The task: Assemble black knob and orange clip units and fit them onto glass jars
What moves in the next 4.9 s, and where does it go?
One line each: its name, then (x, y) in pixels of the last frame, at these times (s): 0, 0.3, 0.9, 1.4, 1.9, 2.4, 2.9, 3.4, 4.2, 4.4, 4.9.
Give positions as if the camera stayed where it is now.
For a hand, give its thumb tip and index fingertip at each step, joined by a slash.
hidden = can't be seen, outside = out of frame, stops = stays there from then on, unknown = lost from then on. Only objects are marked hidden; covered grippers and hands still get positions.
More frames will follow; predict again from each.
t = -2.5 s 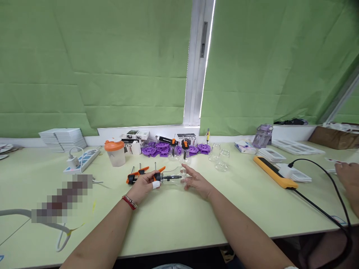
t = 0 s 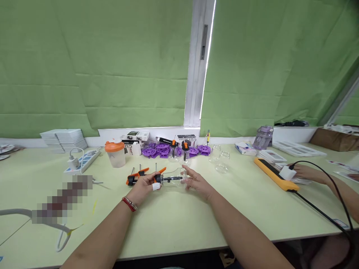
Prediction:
black pump head with orange lever: (158, 178) (158, 178) (159, 178) (161, 180) (204, 150) (199, 148) stops
clear glass jar: (175, 179) (175, 179) (175, 181) (174, 183) (202, 161) (198, 158) stops
black pump head with orange lever: (141, 173) (141, 173) (141, 173) (141, 173) (143, 175) (144, 174) (146, 175) (146, 176) (153, 172) (154, 173) (163, 178)
clear glass jar: (223, 163) (223, 163) (223, 163) (223, 163) (223, 163) (223, 163) (223, 163) (224, 161) (191, 169) (186, 175) (177, 180)
left hand: (161, 186)/(163, 173) (162, 186)/(164, 175) (162, 186)/(163, 175) (165, 186)/(166, 174) (147, 176)/(146, 168) (144, 180)/(146, 171) (144, 179)/(147, 173) (146, 181)/(149, 173) (155, 178)/(156, 168) (157, 180)/(158, 168) (164, 182)/(166, 173)
right hand: (185, 179)/(183, 166) (185, 174)/(181, 168) (185, 173)/(180, 170) (176, 191)/(172, 173) (197, 159)/(207, 153) (195, 159)/(201, 153) (198, 157)/(205, 151) (215, 164)/(233, 161) (195, 176)/(193, 161) (189, 182)/(188, 165) (179, 187)/(178, 171)

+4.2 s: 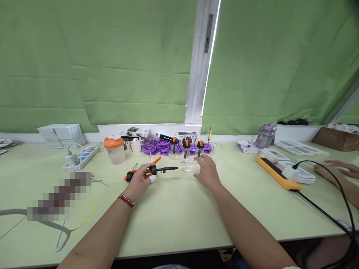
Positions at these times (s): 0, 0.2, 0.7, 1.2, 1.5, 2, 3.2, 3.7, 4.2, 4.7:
black pump head with orange lever: (153, 170) (154, 170) (163, 175) (162, 179) (161, 179) (156, 178) stops
clear glass jar: (192, 167) (187, 173) (178, 178) (177, 179) (176, 179) (176, 179) (174, 179) stops
left hand: (155, 176)/(156, 165) (157, 177)/(158, 165) (164, 180)/(167, 171) (165, 177)/(163, 176) (163, 174)/(163, 181) (159, 174)/(158, 180) stops
right hand: (196, 173)/(194, 159) (189, 180)/(189, 163) (180, 185)/(179, 168) (180, 184)/(177, 169) (178, 185)/(176, 170) (181, 193)/(178, 168) (186, 172)/(181, 171) (184, 181)/(181, 164) (185, 172)/(180, 169) (185, 171)/(180, 168)

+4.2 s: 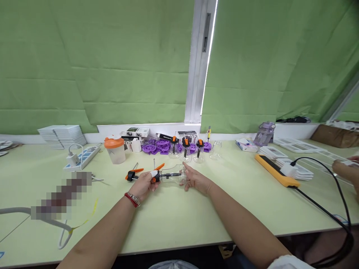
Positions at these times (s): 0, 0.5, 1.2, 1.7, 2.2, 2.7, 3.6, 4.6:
right hand: (185, 170)/(180, 168) (185, 170)/(180, 167) (185, 166)/(183, 181) (183, 180)/(180, 162) (181, 178)/(178, 166) (185, 169)/(178, 170) (182, 170)/(178, 169) (177, 178)/(177, 167)

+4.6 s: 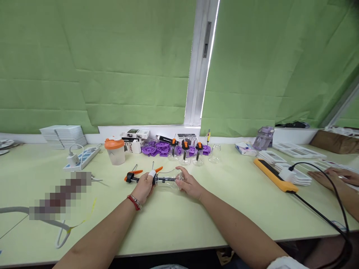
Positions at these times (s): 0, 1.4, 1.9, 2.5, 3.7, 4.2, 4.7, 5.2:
black pump head with orange lever: (155, 178) (168, 151) (167, 148) stops
clear glass jar: (171, 179) (168, 164) (167, 160) stops
black pump head with orange lever: (130, 177) (134, 176) (140, 176) (145, 178) (147, 171) (144, 169) (151, 173) (158, 178)
clear glass jar: (215, 154) (215, 154) (215, 154) (215, 154) (211, 149) (191, 167) (182, 177) (178, 180)
left hand: (155, 170)/(154, 179) (140, 176)/(138, 168) (145, 180)/(144, 173) (148, 187)/(150, 175) (154, 176)/(152, 168) (150, 174)/(149, 165) (157, 179)/(157, 169) (163, 184)/(164, 172)
right hand: (176, 180)/(176, 169) (166, 170)/(172, 158) (173, 164)/(176, 160) (212, 162)/(226, 155) (209, 159)/(217, 148) (194, 169)/(194, 159) (189, 177)/(187, 168) (186, 179)/(184, 171)

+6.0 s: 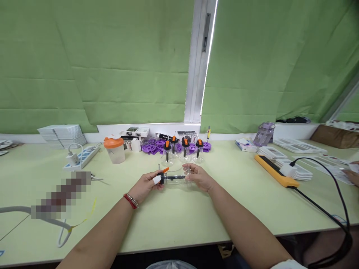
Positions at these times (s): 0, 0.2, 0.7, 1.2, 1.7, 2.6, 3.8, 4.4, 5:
right hand: (186, 178)/(184, 167) (185, 174)/(185, 167) (187, 169)/(185, 170) (187, 164)/(182, 171) (187, 165)/(182, 170) (187, 166)/(183, 171) (186, 166)/(181, 173) (186, 167)/(181, 171) (185, 172)/(181, 167)

